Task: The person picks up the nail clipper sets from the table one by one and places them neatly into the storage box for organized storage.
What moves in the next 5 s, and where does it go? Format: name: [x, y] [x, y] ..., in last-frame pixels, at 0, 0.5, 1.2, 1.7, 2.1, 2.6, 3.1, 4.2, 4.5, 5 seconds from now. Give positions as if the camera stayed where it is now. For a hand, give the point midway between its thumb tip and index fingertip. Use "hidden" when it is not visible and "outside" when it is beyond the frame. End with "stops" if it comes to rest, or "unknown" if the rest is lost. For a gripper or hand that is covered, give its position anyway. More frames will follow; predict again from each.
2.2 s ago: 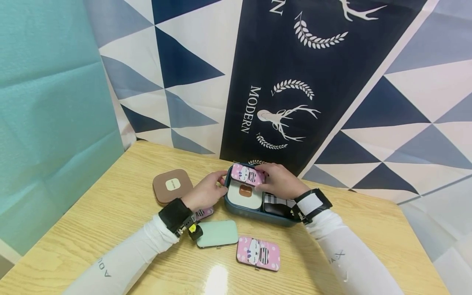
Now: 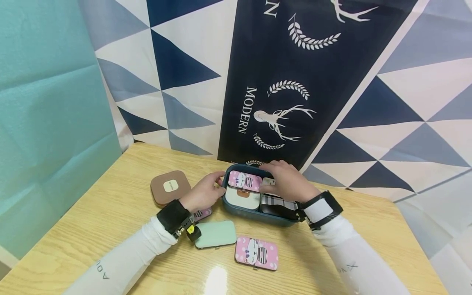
left hand: [234, 180] [233, 180] [234, 180] [234, 181] [233, 180] [233, 181] [233, 181] [245, 183] [256, 199] [267, 236]
right hand: [267, 179] [286, 177] [311, 187] [312, 196] stops

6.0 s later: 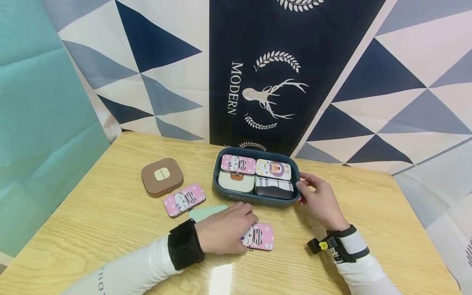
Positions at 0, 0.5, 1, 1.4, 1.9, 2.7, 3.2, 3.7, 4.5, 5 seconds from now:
pink cat-print nail clipper case: [253, 236] [253, 236] [253, 236] [254, 238] [257, 234] [248, 211] [242, 197] [238, 187] [237, 180] [237, 179]
left hand: [256, 237] [257, 238] [257, 237] [258, 238] [260, 235] [251, 213] [244, 198] [241, 188] [239, 178] [244, 178]

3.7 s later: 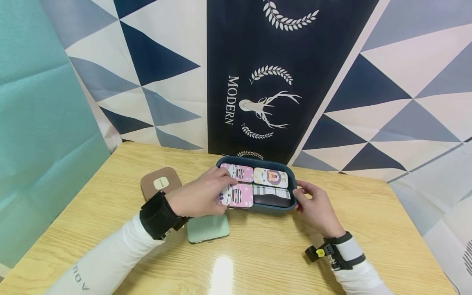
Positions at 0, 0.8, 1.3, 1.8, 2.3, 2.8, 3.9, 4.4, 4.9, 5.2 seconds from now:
left hand: [238, 196] [237, 186] [241, 186] [243, 187] [243, 189] stops

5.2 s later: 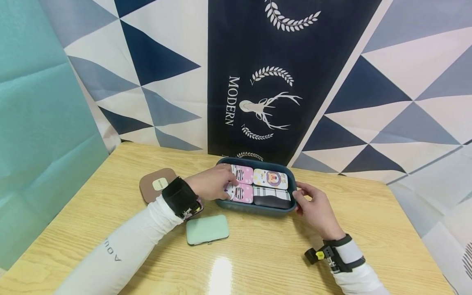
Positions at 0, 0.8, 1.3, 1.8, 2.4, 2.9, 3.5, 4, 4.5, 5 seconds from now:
left hand: [242, 193] [242, 192] [242, 188] [241, 182] [234, 176] [226, 171] [213, 168] [199, 168] [185, 172] [178, 178]

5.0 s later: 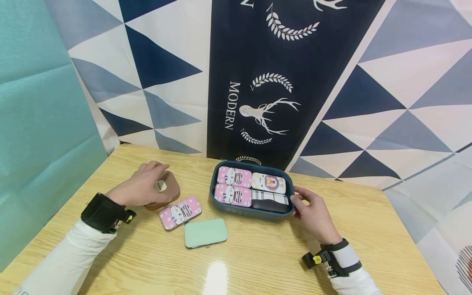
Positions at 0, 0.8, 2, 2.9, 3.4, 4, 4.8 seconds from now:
left hand: [177, 181] [173, 188] stops

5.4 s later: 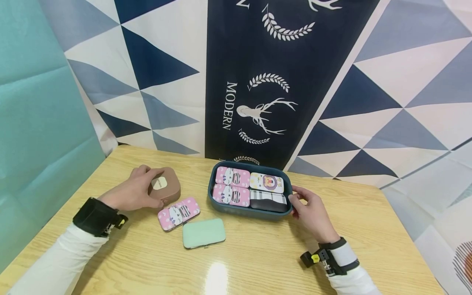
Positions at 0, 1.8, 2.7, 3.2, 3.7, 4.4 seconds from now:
brown square nail clipper case: [161, 185] [172, 170] [191, 165] [205, 165] [218, 168] [238, 172]
left hand: [171, 186] [182, 172] [202, 168] [215, 169] [228, 172] [248, 175]

